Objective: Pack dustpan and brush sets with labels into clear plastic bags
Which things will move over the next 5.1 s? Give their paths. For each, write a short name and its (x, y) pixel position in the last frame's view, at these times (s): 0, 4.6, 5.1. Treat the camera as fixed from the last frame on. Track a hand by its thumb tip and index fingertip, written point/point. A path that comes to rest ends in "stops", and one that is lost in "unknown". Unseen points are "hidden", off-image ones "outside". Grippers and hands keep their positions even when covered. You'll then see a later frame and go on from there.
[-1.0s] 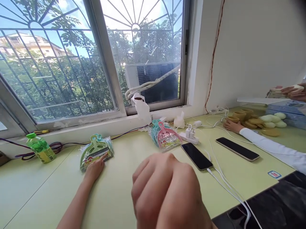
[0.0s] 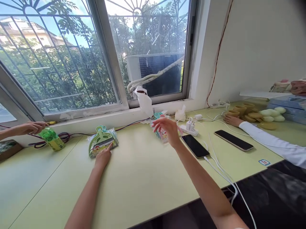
left hand: (109, 150)/(112, 142) (133, 145)/(130, 143) (133, 146)/(131, 143)

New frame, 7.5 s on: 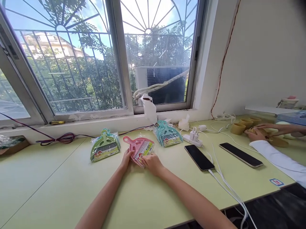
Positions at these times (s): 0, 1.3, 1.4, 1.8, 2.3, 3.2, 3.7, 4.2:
pink dustpan: (141, 149) (142, 151) (142, 151) (144, 151) (145, 149) (148, 146) (147, 144) (120, 145)
pink brush with white bristles: (139, 148) (140, 150) (140, 150) (142, 150) (143, 149) (147, 145) (145, 143) (121, 144)
colorful label card: (147, 151) (151, 153) (151, 153) (153, 151) (154, 150) (157, 147) (157, 145) (153, 152)
clear plastic bag: (142, 151) (139, 151) (139, 151) (135, 149) (130, 149) (106, 144) (109, 157) (109, 157)
right hand: (142, 159)/(144, 162) (150, 148)/(152, 147) (150, 148)/(152, 147) (153, 147)/(154, 145) (154, 145)/(156, 144) (158, 143)/(159, 143) (158, 143)/(158, 141) (156, 155)/(152, 150)

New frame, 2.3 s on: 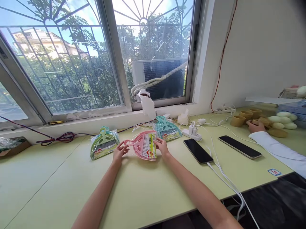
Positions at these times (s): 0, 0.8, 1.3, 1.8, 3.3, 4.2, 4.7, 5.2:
pink dustpan: (144, 145) (147, 142) (145, 140) (118, 142) (147, 143) (118, 134) (134, 149) (136, 164)
pink brush with white bristles: (142, 145) (145, 141) (144, 139) (119, 141) (150, 145) (149, 144) (164, 137) (161, 157)
colorful label card: (152, 146) (155, 142) (155, 141) (152, 147) hidden (168, 148) stops
clear plastic bag: (128, 146) (104, 142) (108, 153) stops
left hand: (129, 145)/(126, 141) (96, 149)/(91, 147) (125, 141)/(122, 140) (116, 146)/(116, 145) (147, 159)/(147, 147) (111, 141)/(108, 135) (126, 142)/(127, 141) (133, 151)/(131, 153)
right hand: (153, 141)/(154, 139) (156, 139)/(158, 138) (156, 138)/(157, 137) (155, 150)/(151, 146) (146, 148)/(147, 141) (148, 146)/(149, 135) (163, 131)/(164, 133) (159, 149)/(163, 146)

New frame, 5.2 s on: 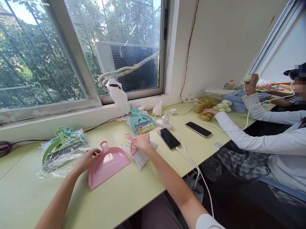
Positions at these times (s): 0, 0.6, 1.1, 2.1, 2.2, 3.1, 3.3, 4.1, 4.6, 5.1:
pink dustpan: (108, 165) (106, 164) (122, 165) (129, 166) (129, 166) (131, 165) (134, 166) (134, 172) (134, 172) (130, 173)
pink brush with white bristles: (136, 151) (135, 150) (129, 154) (128, 165) (128, 164) (130, 163) (133, 165) (131, 170) (132, 168) (128, 170)
left hand: (103, 152)/(102, 154) (102, 152)/(100, 156) (112, 154)/(109, 162) (111, 158)/(119, 151) (111, 158)/(119, 151) (113, 158)/(121, 152) (115, 160)/(124, 155) (118, 161)/(125, 156) (118, 161)/(125, 156) (114, 158)/(120, 152)
right hand: (134, 144)/(137, 140) (132, 145)/(137, 139) (125, 148)/(129, 145) (120, 158)/(122, 153) (120, 158)/(121, 151) (122, 158)/(118, 152) (123, 158)/(121, 155) (122, 160)/(127, 158) (122, 160)/(127, 158) (120, 158)/(124, 156)

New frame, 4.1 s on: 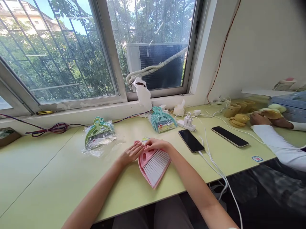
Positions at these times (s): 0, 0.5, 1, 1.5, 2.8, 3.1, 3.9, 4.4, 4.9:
pink dustpan: (153, 165) (153, 165) (150, 165) (144, 170) (144, 166) (143, 157) (131, 139) (132, 136) (141, 133)
pink brush with white bristles: (151, 162) (152, 162) (149, 162) (143, 165) (142, 162) (143, 154) (131, 138) (132, 136) (141, 132)
colorful label card: (145, 140) (145, 140) (145, 140) (145, 140) (145, 140) (147, 140) (150, 139) (158, 135) hidden
left hand: (139, 152)/(146, 149) (140, 152)/(146, 149) (136, 148)/(142, 144) (134, 148)/(140, 142) (134, 141)/(135, 133) (139, 145)/(142, 147) (129, 137)/(129, 136) (132, 136)/(127, 134) (143, 137)/(135, 133)
right hand: (144, 151)/(147, 151) (144, 152)/(147, 151) (142, 150)/(145, 148) (137, 153)/(143, 154) (137, 149)/(141, 151) (139, 143)/(143, 145) (148, 142)/(145, 139) (154, 135)/(154, 133) unknown

